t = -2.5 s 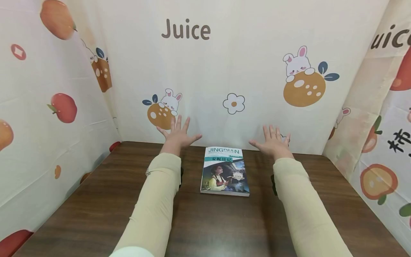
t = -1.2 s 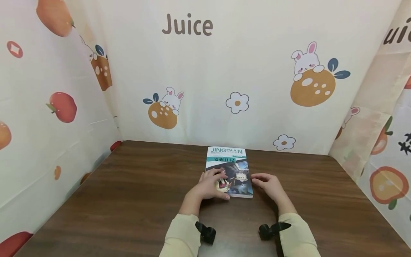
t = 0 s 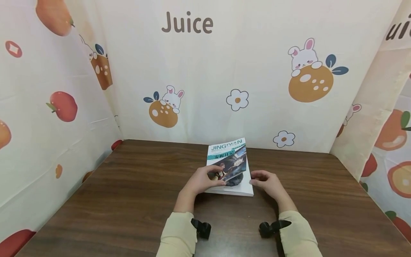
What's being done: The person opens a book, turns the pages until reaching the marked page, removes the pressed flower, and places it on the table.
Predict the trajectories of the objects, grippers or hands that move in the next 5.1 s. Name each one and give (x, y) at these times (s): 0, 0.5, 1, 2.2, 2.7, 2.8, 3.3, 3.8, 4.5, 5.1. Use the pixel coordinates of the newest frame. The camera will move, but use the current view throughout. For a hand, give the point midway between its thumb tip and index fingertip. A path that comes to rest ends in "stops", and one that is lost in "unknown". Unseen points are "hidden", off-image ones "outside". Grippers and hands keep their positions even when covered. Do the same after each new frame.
illustrated paperback book: (229, 168) (226, 168) (214, 164) (209, 168) stops
left hand: (225, 177) (207, 168) (186, 160) (172, 174) (174, 175) (175, 173) (199, 173) (207, 174) (206, 173) (229, 178)

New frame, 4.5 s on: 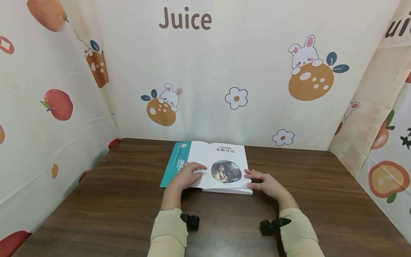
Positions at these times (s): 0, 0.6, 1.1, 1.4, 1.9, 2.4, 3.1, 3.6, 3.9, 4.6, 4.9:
left hand: (204, 173) (228, 178) (238, 184) (238, 182) (237, 176) (225, 159) (189, 150) (173, 156) (164, 168) unknown
right hand: (246, 182) (246, 179) (246, 177) (246, 176) (253, 167) (250, 171) (250, 172) unknown

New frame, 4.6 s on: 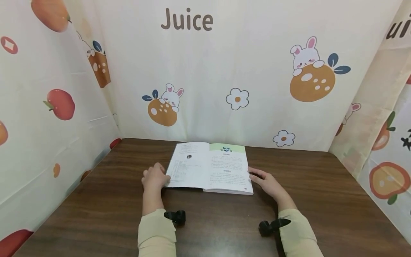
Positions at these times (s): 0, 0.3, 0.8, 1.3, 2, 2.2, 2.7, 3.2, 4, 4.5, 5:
right hand: (250, 174) (249, 175) (247, 183) (246, 183) (247, 178) (247, 176) (252, 168) (252, 169) stops

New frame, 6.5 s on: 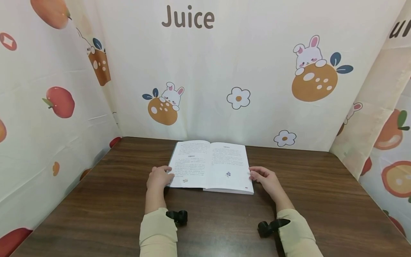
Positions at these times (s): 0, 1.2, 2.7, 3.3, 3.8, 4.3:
left hand: (170, 173) (174, 159) (233, 183) (234, 172) (211, 159) (186, 157)
right hand: (251, 171) (248, 185) (247, 175) (256, 164) stops

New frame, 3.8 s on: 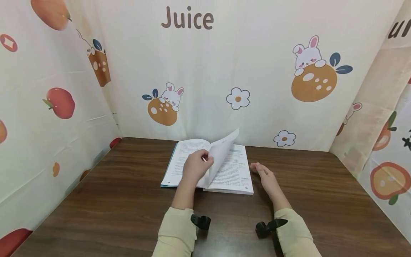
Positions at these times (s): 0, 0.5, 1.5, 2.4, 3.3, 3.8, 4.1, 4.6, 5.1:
left hand: (211, 159) (186, 158) (165, 182) (207, 173) (206, 173) (206, 171) (205, 169) (206, 168) (229, 177)
right hand: (256, 165) (255, 165) (254, 166) (252, 168) (248, 182) (247, 185) (247, 185) (247, 182) (246, 177)

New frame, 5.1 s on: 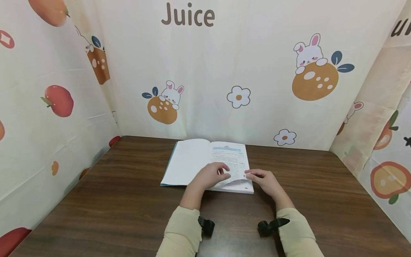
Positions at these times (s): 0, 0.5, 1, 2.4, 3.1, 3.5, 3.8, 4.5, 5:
left hand: (229, 176) (236, 183) (231, 169) (173, 159) (165, 169) (163, 178) (164, 178) (206, 175) (206, 177)
right hand: (247, 176) (247, 174) (255, 165) (252, 168) (251, 171) (251, 171) (251, 172) (251, 172) (247, 185)

